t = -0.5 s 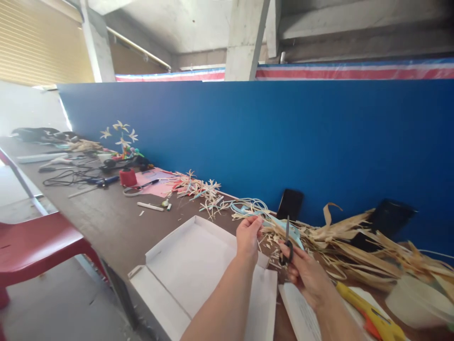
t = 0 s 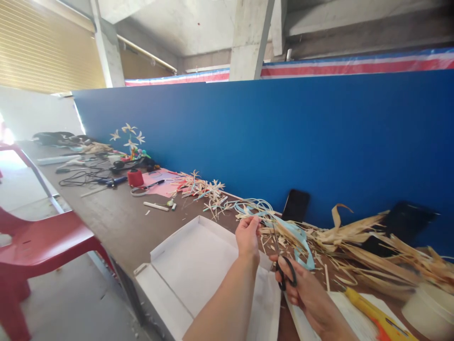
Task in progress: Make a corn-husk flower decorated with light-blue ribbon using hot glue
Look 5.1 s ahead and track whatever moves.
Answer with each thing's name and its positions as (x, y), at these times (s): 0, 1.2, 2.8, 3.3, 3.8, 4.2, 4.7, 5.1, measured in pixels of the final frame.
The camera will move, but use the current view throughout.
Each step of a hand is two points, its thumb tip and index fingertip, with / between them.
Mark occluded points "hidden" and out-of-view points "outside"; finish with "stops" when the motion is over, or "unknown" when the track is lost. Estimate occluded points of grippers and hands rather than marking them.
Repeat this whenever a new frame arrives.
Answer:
black-handled scissors: (282, 265) (297, 265) hidden hidden hidden hidden hidden hidden
small corn-husk flower: (260, 216) (274, 225) (292, 225) (305, 238) (313, 249) (310, 248) (313, 249) (313, 250)
left hand: (258, 216)/(257, 219) (275, 225)/(270, 229) (293, 237)/(293, 235) (303, 249)/(304, 247) (309, 258)/(312, 258) (309, 260)/(312, 258) (312, 260)/(309, 259) (314, 264)/(309, 263)
right hand: (279, 257)/(272, 261) (291, 258)/(289, 256) (284, 246)/(279, 246) (306, 247)/(304, 243) (311, 254)/(310, 252) stops

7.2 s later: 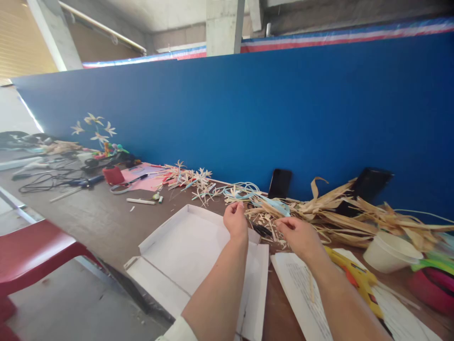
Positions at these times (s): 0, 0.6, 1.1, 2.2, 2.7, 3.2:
black-handled scissors: (262, 230) (262, 230) (262, 230) (262, 230) (256, 224) (250, 218)
small corn-husk flower: (235, 196) (272, 201) (268, 198) hidden (223, 197) (223, 195)
left hand: (241, 202)/(241, 204) (267, 211)/(269, 210) (263, 208)/(265, 207) unknown
right hand: (277, 222)/(275, 224) (267, 228)/(265, 234) unknown

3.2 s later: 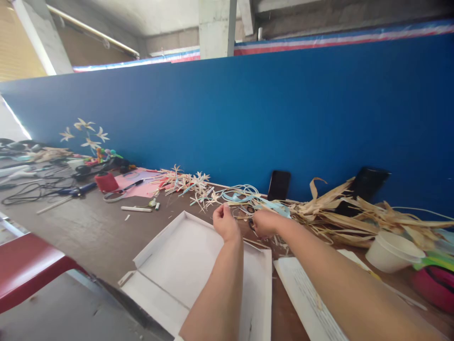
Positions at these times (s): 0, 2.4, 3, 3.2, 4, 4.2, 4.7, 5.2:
small corn-husk flower: (223, 200) (283, 221) (285, 219) (286, 217) (267, 202) (268, 201) stops
thin binding thread: hidden hidden (453, 288) (384, 267) (290, 254) (286, 256) stops
left hand: (225, 203)/(224, 205) (287, 229)/(283, 230) (291, 228)/(286, 230) (293, 228)/(289, 230) (275, 211)/(276, 212) stops

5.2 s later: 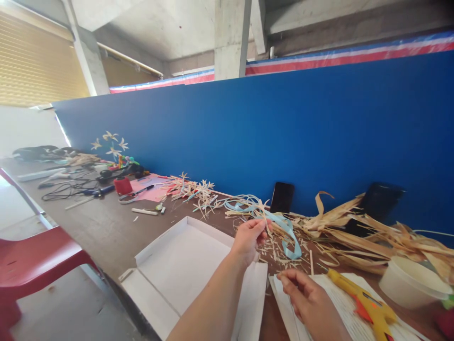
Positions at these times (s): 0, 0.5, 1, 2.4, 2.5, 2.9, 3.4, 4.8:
small corn-husk flower: (262, 208) (256, 206) (257, 206) (259, 206) (259, 206) (261, 208) (266, 211) (277, 218)
left hand: (267, 221)/(271, 221) (262, 218)/(264, 217) (261, 218)/(264, 217) (264, 219)/(268, 219) (264, 219)/(267, 218) (266, 220)/(270, 220) (270, 222)/(275, 224) (279, 230)/(283, 232)

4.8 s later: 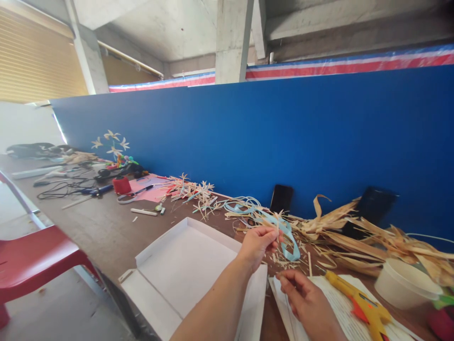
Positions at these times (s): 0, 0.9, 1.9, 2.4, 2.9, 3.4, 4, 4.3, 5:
small corn-husk flower: (277, 220) (267, 208) (297, 242) (298, 241) (300, 242) (308, 239) (317, 238) stops
thin binding thread: (277, 274) (303, 234) (295, 254) (294, 261) (294, 265) (299, 266) stops
left hand: (279, 231)/(283, 234) (272, 223)/(277, 225) (303, 252)/(297, 260) (303, 251)/(298, 261) (298, 251)/(298, 261) (306, 269)/(304, 278) (304, 266)/(304, 275) (303, 263)/(305, 274) (298, 266)/(300, 273)
right hand: (280, 275)/(277, 279) (305, 233)/(302, 231) (296, 246)/(297, 244) (297, 245)/(298, 244) (301, 246)/(299, 246) (306, 245)/(305, 247) (314, 245)/(311, 244) stops

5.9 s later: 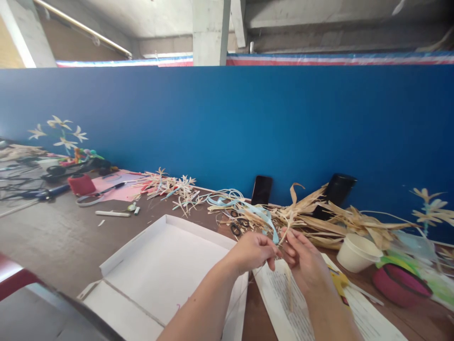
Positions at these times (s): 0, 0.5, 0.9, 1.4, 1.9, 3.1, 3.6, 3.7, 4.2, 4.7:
small corn-husk flower: (289, 224) (290, 225) (292, 225) (280, 228) (280, 230) (281, 234) (278, 234) (277, 234) (268, 226) (242, 216)
thin binding thread: (278, 248) (278, 249) (282, 250) (271, 259) (271, 259) (275, 260) (272, 261) (271, 261) (278, 230) (271, 219)
left hand: (274, 252)/(279, 258) (279, 252)/(279, 259) (281, 244)/(279, 256) (280, 235)/(273, 241) (277, 240)/(281, 244) (284, 243)/(283, 248) (281, 239)/(278, 245) (282, 240)/(278, 246) (272, 230)/(270, 236) (247, 220)/(247, 224)
right hand: (287, 232)/(285, 229) (289, 232)/(285, 231) (293, 231)/(289, 232) (281, 233)/(281, 235) (280, 234)/(280, 238) (284, 236)/(282, 242) (282, 234)/(278, 236) (281, 235)/(279, 239) (291, 230)/(288, 226) (293, 211)/(292, 209)

